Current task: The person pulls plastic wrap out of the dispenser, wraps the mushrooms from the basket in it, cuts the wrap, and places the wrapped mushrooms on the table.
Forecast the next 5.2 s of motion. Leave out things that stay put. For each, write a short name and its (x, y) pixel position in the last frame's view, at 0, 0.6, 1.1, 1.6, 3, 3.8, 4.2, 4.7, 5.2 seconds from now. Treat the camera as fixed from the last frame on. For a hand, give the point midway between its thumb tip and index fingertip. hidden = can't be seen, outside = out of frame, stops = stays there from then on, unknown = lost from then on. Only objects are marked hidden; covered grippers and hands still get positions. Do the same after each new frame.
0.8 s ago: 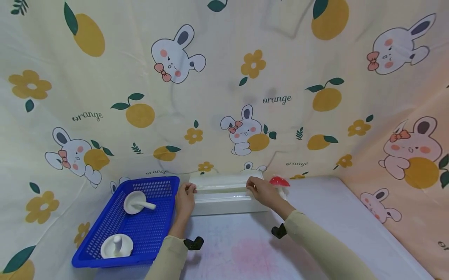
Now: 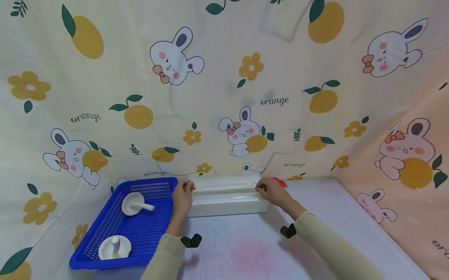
clear plastic wrap sheet: (224, 189) (224, 184) (223, 181) (223, 178) (223, 171) (223, 186) (224, 198) (226, 217) (227, 230)
left hand: (195, 182) (193, 179) (193, 176) (190, 173) (185, 160) (181, 184) (182, 203) (188, 232) (194, 257)
right hand: (260, 191) (260, 181) (260, 174) (260, 169) (262, 153) (267, 179) (271, 203) (273, 232) (274, 251)

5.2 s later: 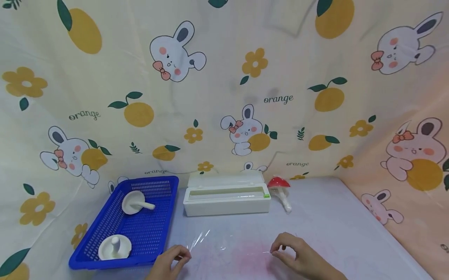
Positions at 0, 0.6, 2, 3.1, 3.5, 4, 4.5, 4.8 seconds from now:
clear plastic wrap sheet: (229, 231) (229, 237) (229, 240) stops
left hand: (196, 258) (197, 268) (198, 268) (149, 208) (141, 204) (133, 204) stops
right hand: (277, 253) (273, 266) (267, 261) stops

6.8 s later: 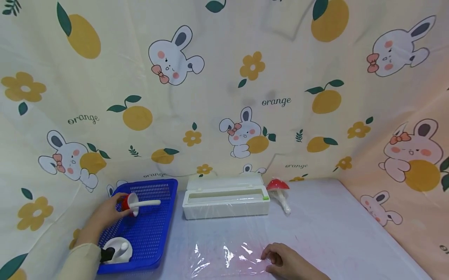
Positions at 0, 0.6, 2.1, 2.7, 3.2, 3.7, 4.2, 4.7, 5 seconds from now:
red-capped toy mushroom with white stem: (136, 204) (150, 195) (213, 217) (225, 229) (229, 232) stops
clear plastic wrap sheet: (227, 244) (228, 243) (228, 244) (231, 245) (234, 244) (234, 237) (232, 233) (226, 234) (225, 234)
left hand: (134, 203) (147, 194) (211, 215) (226, 226) (229, 230) (229, 231) (228, 233) (217, 248) (212, 263)
right hand: (268, 265) (268, 265) (272, 264) (274, 262) (273, 261) (264, 239) (253, 228) (250, 232) (251, 232)

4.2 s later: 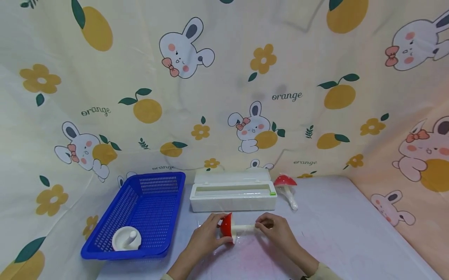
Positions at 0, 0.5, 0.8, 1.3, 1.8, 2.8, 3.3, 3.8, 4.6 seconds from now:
red-capped toy mushroom with white stem: (234, 228) (233, 228) (233, 228) (233, 228) (233, 227) (234, 226) (233, 222) (233, 218) (236, 208)
clear plastic wrap sheet: (239, 227) (233, 228) (231, 228) (231, 227) (232, 222) (237, 219) (237, 216) (237, 213) (240, 203)
left hand: (234, 227) (223, 241) (218, 256) (211, 256) (213, 230) (226, 216) (228, 220) (234, 215) (231, 209)
right hand: (259, 224) (257, 227) (257, 228) (257, 229) (257, 229) (257, 229) (254, 227) (255, 223) (257, 211)

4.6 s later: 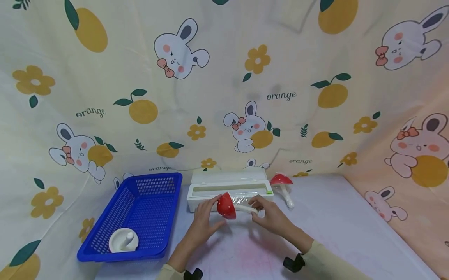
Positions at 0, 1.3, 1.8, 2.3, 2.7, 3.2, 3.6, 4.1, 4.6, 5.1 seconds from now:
red-capped toy mushroom with white stem: (233, 207) (230, 188) (228, 179) (226, 174) (226, 169) (225, 166) (224, 164) (224, 163) (224, 172) (227, 195)
clear plastic wrap sheet: (236, 202) (234, 189) (234, 182) (233, 178) (233, 175) (233, 173) (233, 172) (233, 171) (233, 177) (234, 192)
left hand: (228, 208) (226, 188) (223, 179) (222, 173) (221, 170) (221, 167) (220, 165) (219, 164) (219, 172) (222, 193)
right hand: (254, 210) (251, 192) (250, 181) (250, 174) (251, 170) (250, 167) (250, 165) (250, 164) (250, 173) (252, 198)

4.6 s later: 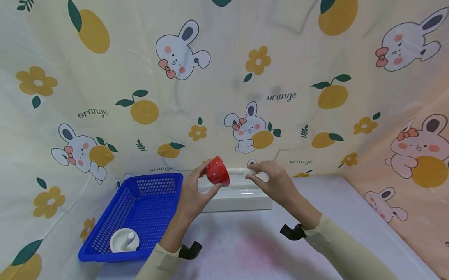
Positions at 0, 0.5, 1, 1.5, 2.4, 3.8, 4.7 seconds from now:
red-capped toy mushroom with white stem: (225, 172) (228, 195) (229, 214) (229, 218) stops
clear plastic wrap sheet: (234, 177) (235, 193) (234, 206) (235, 209) (235, 210) (235, 212) (237, 213)
left hand: (220, 172) (223, 193) (224, 209) (224, 213) (221, 209) (227, 216) (235, 206)
right hand: (251, 173) (252, 198) (251, 216) (249, 223) (249, 218) (250, 220) (268, 193)

